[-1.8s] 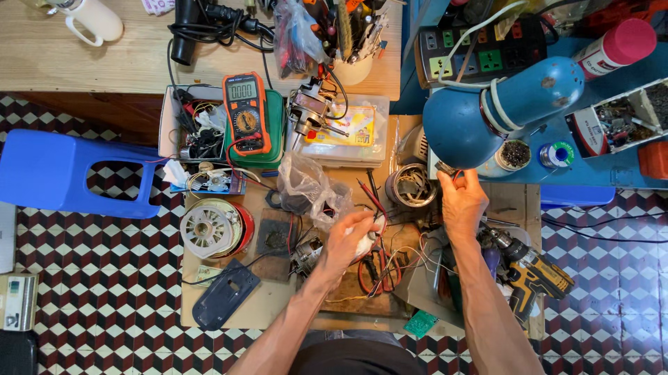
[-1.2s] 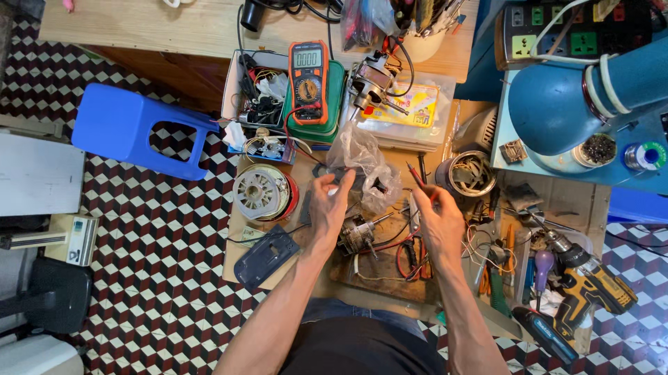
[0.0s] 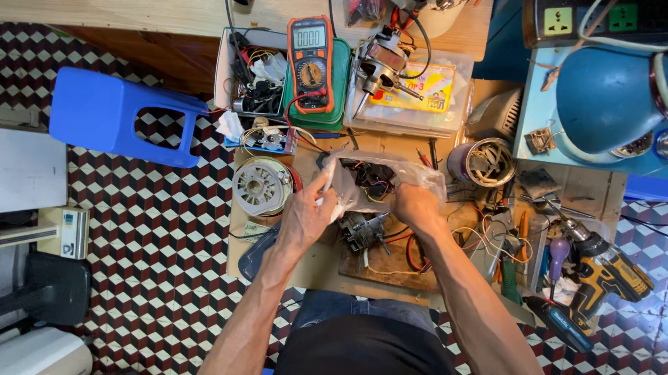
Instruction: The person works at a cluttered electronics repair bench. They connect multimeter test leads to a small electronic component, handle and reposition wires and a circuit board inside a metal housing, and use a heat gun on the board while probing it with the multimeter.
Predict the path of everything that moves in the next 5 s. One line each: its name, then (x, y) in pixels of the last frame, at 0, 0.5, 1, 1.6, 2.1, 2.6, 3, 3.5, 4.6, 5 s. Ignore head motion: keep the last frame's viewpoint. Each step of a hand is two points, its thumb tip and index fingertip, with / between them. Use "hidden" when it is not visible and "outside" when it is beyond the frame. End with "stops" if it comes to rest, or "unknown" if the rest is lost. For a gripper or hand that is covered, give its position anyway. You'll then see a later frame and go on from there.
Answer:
clear plastic bag of components: (382, 182) (386, 173) (380, 170) (375, 182) (377, 167) stops
crumpled white tissue: (334, 209) (345, 205) (344, 202) (336, 216) (380, 243) (369, 258) (368, 265) (366, 275) (353, 286) (357, 281)
black capacitor with two short wires: hidden hidden (389, 174) (429, 203) (405, 231) (391, 248) (393, 263) (390, 270) (375, 271) (379, 261)
black capacitor with looped red wires: hidden hidden hidden (428, 257) (423, 286) (423, 286) (425, 291) (425, 295) (419, 285) (412, 285)
left hand: (331, 190)/(330, 169) (353, 196)/(352, 164) (353, 193)/(341, 164) (340, 194)/(324, 163) (412, 250)/(411, 214) (398, 268)/(394, 239) (396, 279)/(392, 252) (395, 289)/(387, 260) (368, 252)/(383, 269) (363, 248)/(385, 260)
right hand: (397, 202)/(403, 199) (376, 167)/(384, 163) (388, 188)/(397, 165) (447, 207)/(431, 213) (429, 230)/(407, 240) (426, 239)/(418, 241) (436, 245)/(426, 240) (436, 247)/(426, 244) (420, 242)/(415, 249) (410, 241)/(402, 252)

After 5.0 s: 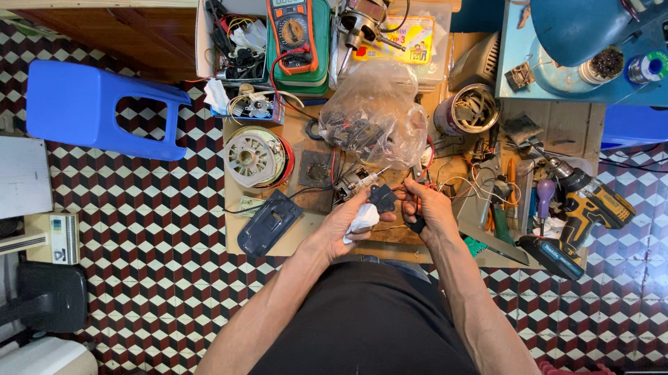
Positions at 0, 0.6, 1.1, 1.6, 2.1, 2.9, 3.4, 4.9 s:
crumpled white tissue: (362, 220) (368, 222) (377, 213) (370, 216) (335, 207) (209, 236) (237, 223) hidden
black capacitor with two short wires: (382, 198) (396, 217) (393, 197) (371, 198) (350, 199) (217, 220) (245, 205) (319, 237)
black capacitor with looped red wires: (415, 221) (419, 213) (410, 215) (440, 207) hidden hidden hidden hidden
left hand: (365, 186)/(387, 197) (389, 217)/(388, 201) (398, 199)/(396, 203) (387, 199)/(390, 200) (344, 185)/(349, 188) (189, 214)/(199, 215) (231, 199)/(243, 204) (325, 207)/(334, 211)
right hand: (409, 179)/(403, 192) (416, 192)/(412, 197) (410, 189)/(403, 193) (436, 172)/(432, 181) (446, 162)/(454, 158) (331, 223)/(333, 218) (333, 166)/(340, 162) (339, 219)/(328, 218)

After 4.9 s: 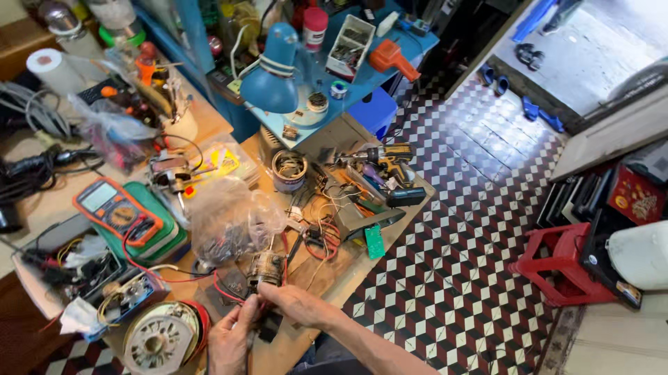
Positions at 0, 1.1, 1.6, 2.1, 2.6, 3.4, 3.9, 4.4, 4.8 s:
crumpled white tissue: hidden (185, 314) (228, 303) (230, 272) (247, 258) hidden hidden hidden (218, 255)
black capacitor with two short wires: (267, 329) (206, 302) (239, 299) (231, 255) (253, 246) (244, 255) stops
red and black multimeter probes: (292, 253) (367, 300) (357, 167) (306, 159) (266, 209) (254, 221) (252, 230) (257, 232) (249, 244)
left hand: (250, 301)/(261, 299) (178, 271)/(189, 271) (219, 269)/(230, 277) (207, 254)/(209, 248) (229, 226)/(234, 224) (227, 237)/(226, 232) (227, 238)/(229, 238) (232, 232)/(235, 233) (222, 233)/(221, 236)
right hand: (263, 290)/(259, 304) (392, 313)/(365, 296) (365, 166)/(352, 159) (290, 167)/(284, 175) (271, 212)/(264, 217) (260, 223)/(257, 228) (256, 230)/(256, 237) (262, 233)/(257, 239) (262, 203)/(255, 195)

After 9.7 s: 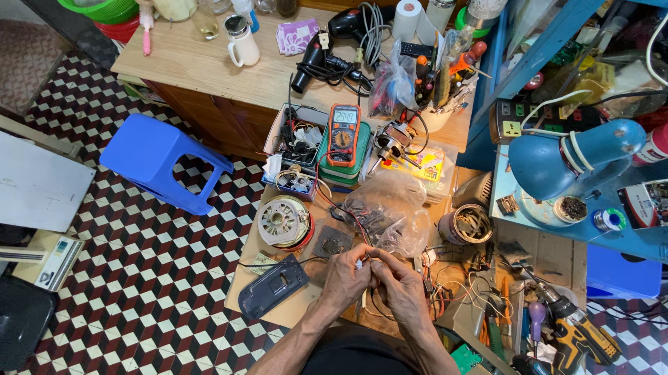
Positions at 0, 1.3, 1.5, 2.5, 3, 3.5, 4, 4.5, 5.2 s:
crumpled white tissue: (359, 265) (314, 250) (307, 251) (356, 269) (374, 268) (374, 272) (370, 267) (364, 254) (372, 268)
black capacitor with two short wires: (374, 279) (327, 235) (324, 234) (381, 274) (404, 280) (407, 280) (403, 276) (400, 276) (395, 276)
red and black multimeter probes: (371, 260) (365, 258) (358, 257) (337, 249) stops
left hand: (374, 258)/(378, 254) (316, 215)/(322, 214) (310, 217)/(319, 216) (375, 260)/(382, 258) (396, 264)/(402, 260) (391, 254)/(394, 255) (388, 253)/(390, 254) (383, 246)/(385, 247) (392, 254)/(393, 253)
right hand: (378, 264)/(369, 252) (358, 267)/(365, 258) (341, 267)/(351, 231) (387, 275)/(381, 267) (400, 280)/(405, 273) (403, 280)/(408, 274) (399, 277)/(403, 272) (395, 278)/(401, 273) (389, 280)/(400, 271)

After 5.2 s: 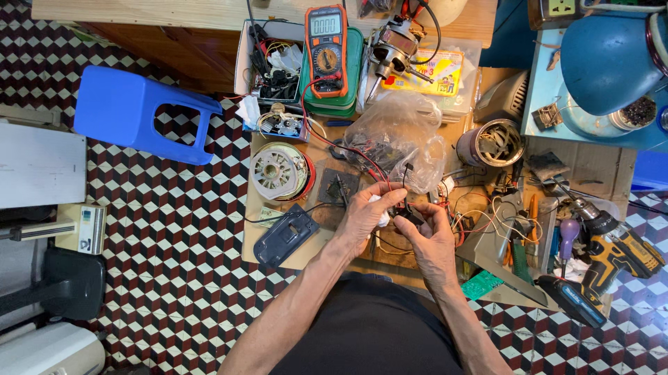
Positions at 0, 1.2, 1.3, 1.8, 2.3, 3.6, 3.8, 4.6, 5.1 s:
crumpled white tissue: (380, 210) (376, 196) (384, 197) (367, 196) (339, 179) (293, 231) (288, 230) (268, 225) hidden
black capacitor with two short wires: (407, 216) (423, 223) (408, 218) (384, 217) (398, 224) (292, 211) (290, 213) (270, 206) (366, 157)
dusty black block capacitor: (547, 117) (547, 117) (547, 117) (547, 117) (547, 117) (542, 106) (423, 124) (400, 152) hidden
left hand: (401, 193)/(403, 189) (370, 187)/(375, 181) (381, 188)/(387, 183) (366, 193)/(378, 185) (345, 170)/(355, 180) (309, 217)/(308, 217) (300, 215)/(303, 212) (254, 205)/(272, 198) (383, 145)/(381, 148)
right hand: (401, 221)/(413, 207) (436, 218)/(428, 211) (421, 211)/(408, 206) (393, 208)/(380, 201) (410, 213)/(391, 206) (522, 110)/(545, 107) (422, 133)/(434, 118) (431, 128)/(419, 137) (420, 128)/(425, 127)

